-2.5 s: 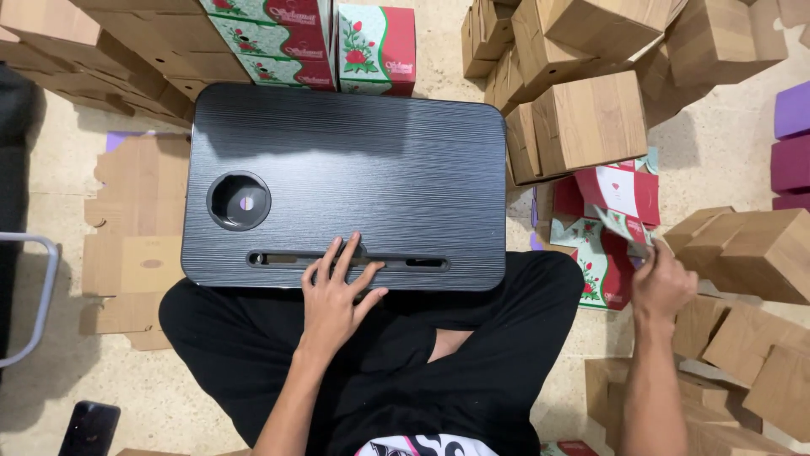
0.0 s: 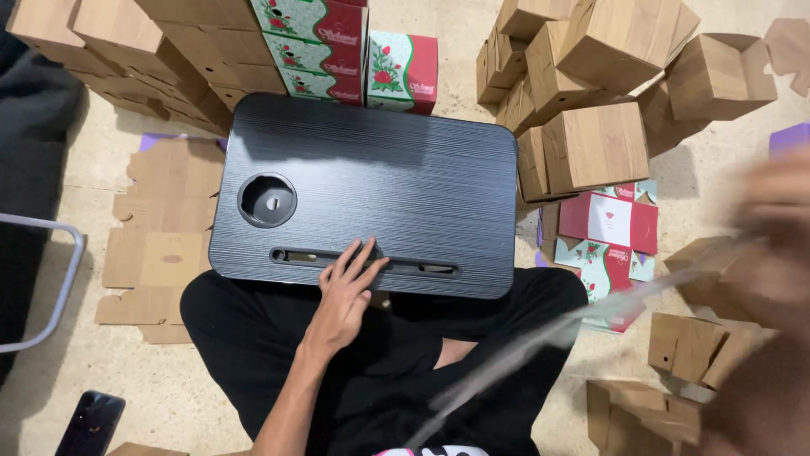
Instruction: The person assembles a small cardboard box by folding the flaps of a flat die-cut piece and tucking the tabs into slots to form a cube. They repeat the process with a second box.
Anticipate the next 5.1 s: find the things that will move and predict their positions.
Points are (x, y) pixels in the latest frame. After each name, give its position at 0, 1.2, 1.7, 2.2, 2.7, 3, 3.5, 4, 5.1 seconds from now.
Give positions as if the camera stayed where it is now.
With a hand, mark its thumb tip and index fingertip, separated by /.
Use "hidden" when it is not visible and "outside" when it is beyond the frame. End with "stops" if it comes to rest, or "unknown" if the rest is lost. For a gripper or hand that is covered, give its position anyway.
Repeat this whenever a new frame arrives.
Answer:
flat die-cut box blank, red and green floral with white back: hidden (428, 268) (410, 269) (410, 273) (412, 271) (407, 263) (616, 321) (714, 376) (603, 271)
left hand: (367, 292)/(390, 261) (368, 256)/(385, 267) (363, 258)/(382, 250) (368, 258)/(365, 234) (344, 256)/(348, 251) (340, 258)/(345, 258) (332, 250)/(339, 251) stops

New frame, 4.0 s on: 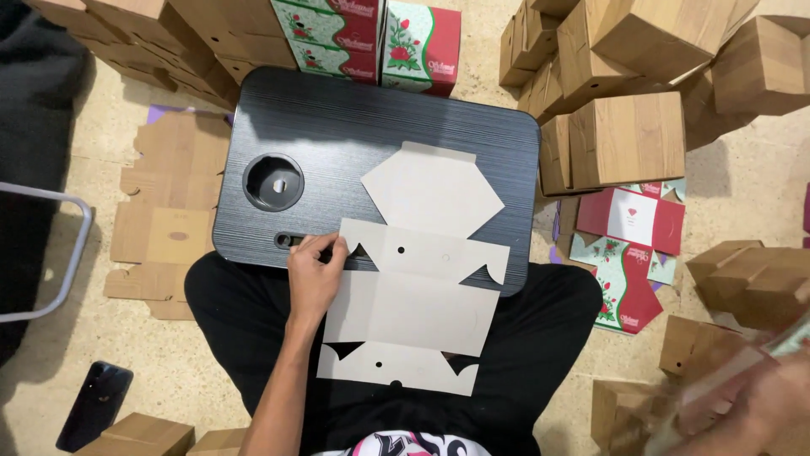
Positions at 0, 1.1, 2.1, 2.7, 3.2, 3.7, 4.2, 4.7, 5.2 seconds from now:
flat die-cut box blank, red and green floral with white back: (734, 386) (624, 270) (611, 276) stops
left hand: (342, 241)/(345, 235) (341, 241)/(347, 238) (382, 254)/(382, 212) (408, 179)/(394, 139) (404, 179)/(398, 139) (386, 170)/(366, 127) (390, 161)/(380, 143) (375, 152)/(372, 157) (382, 155)/(369, 149)
right hand: (774, 337)/(786, 351) (598, 253)/(609, 230) (458, 197)/(445, 176) (435, 187)/(437, 161) (405, 182)/(401, 148) (408, 178)/(420, 141) (406, 184)/(416, 144) (402, 187)/(406, 154) (397, 190)/(401, 160)

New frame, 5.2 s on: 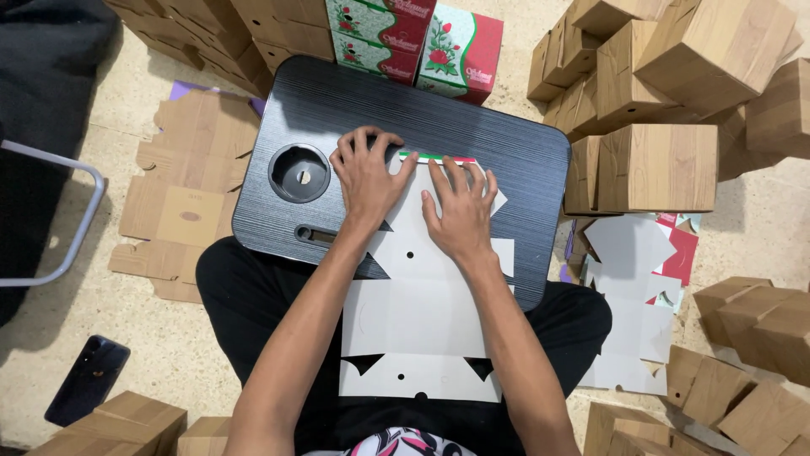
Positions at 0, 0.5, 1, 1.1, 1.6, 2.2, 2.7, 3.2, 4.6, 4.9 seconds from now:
left hand: (413, 157)/(400, 150) (413, 159)/(396, 148) (413, 158)/(396, 148) (413, 159)/(395, 149) (447, 197)/(431, 195) (454, 199)/(469, 177) (454, 208)/(476, 185) (452, 204)/(473, 183) (461, 195)/(459, 177) (456, 195)/(460, 176)
right hand: (425, 193)/(431, 164) (415, 187)/(420, 162) (472, 184)/(467, 166) (475, 184)/(470, 166) (485, 197)/(488, 178) (492, 198)/(498, 193) (522, 197)/(515, 182) (509, 210)/(495, 178) (463, 186)/(467, 172) (458, 180)/(469, 159)

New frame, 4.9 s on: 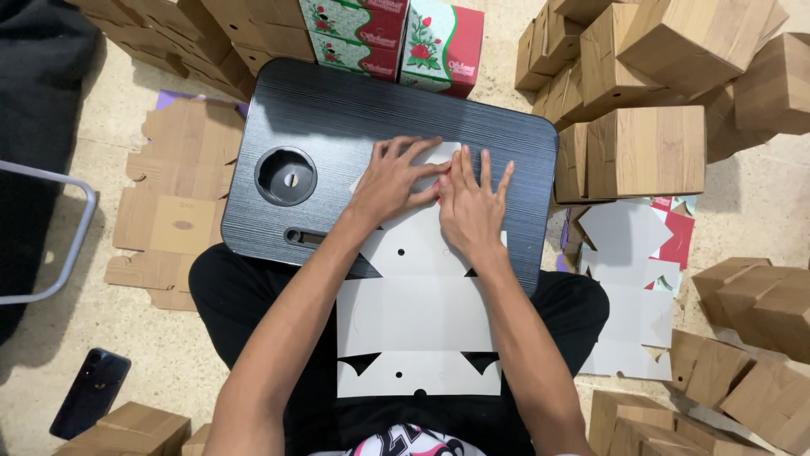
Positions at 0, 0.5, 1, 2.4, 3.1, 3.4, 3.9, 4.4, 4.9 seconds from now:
left hand: (443, 190)/(446, 171) (443, 188)/(447, 163) (416, 172)/(444, 156) (348, 191)/(353, 166) (399, 185)/(401, 172) (393, 189)/(392, 174) (399, 233)/(392, 218) (424, 256)/(426, 233) (434, 213)/(413, 170)
right hand: (443, 175)/(454, 154) (436, 241)/(448, 214) (430, 233)/(439, 201) (411, 214)/(386, 194) (405, 215)/(405, 178) (409, 211)/(404, 182) (420, 206)/(412, 180) (433, 195)/(423, 174) (450, 179)/(458, 154)

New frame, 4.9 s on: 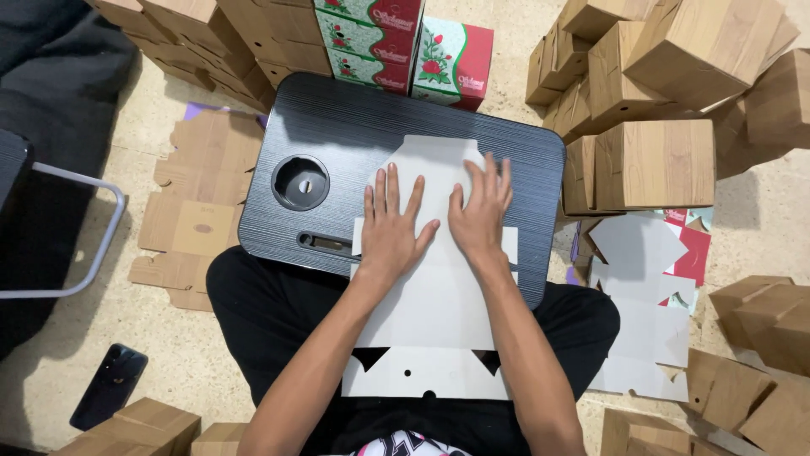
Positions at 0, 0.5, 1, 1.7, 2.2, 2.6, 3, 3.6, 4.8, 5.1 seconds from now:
flat die-cut box blank, red and green floral with white back: (433, 266) (436, 254) (440, 247) (443, 269) (436, 265) (439, 264) (440, 265) (441, 265) (440, 236) (441, 234)
left hand: (441, 220)/(421, 179) (454, 211)/(423, 164) (414, 190)/(348, 137) (384, 221)/(409, 226) (425, 242)/(432, 200) (417, 235)/(429, 197) (441, 282)/(441, 205) (460, 252)/(458, 189) (458, 215)/(455, 178) (463, 220)/(458, 188)
right hand: (457, 188)/(466, 164) (490, 170)/(532, 137) (517, 169)/(534, 144) (516, 248)/(487, 244) (428, 246)/(424, 209) (475, 230)/(476, 189) (505, 228)/(518, 201) (529, 227)/(533, 203) (493, 235)/(471, 206) (474, 241)/(471, 212)

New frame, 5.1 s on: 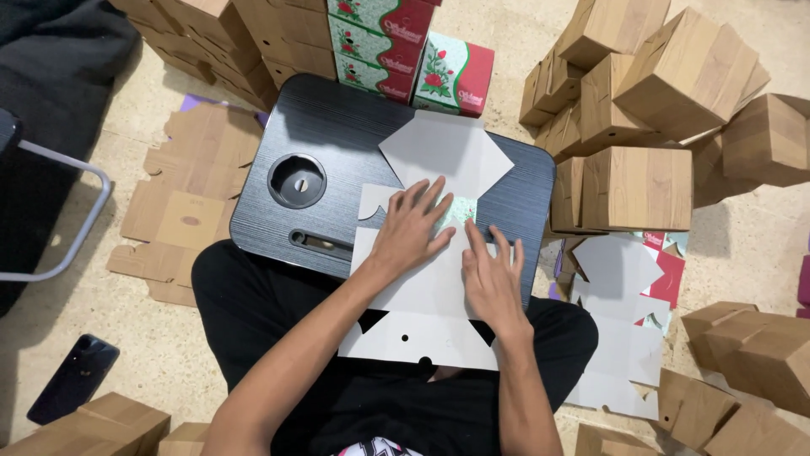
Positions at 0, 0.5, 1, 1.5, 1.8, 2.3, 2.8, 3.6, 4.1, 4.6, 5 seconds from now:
left hand: (457, 229)/(453, 198) (455, 230)/(460, 204) (451, 219)/(447, 170) (427, 215)/(449, 187) (438, 214)/(450, 215) (366, 194)/(374, 185) (413, 203)/(424, 195) (425, 265)/(433, 262) (428, 244)/(400, 205) (479, 295)/(474, 245) (473, 287)/(477, 233)
right hand: (467, 250)/(465, 221) (453, 225)/(462, 201) (439, 279)/(418, 243) (420, 243)/(432, 213) (416, 251)/(415, 219) (418, 244)/(416, 223) (420, 244)/(408, 224) (466, 229)/(457, 209) (465, 217)/(471, 201) (486, 229)/(496, 201) (511, 332)/(521, 322)

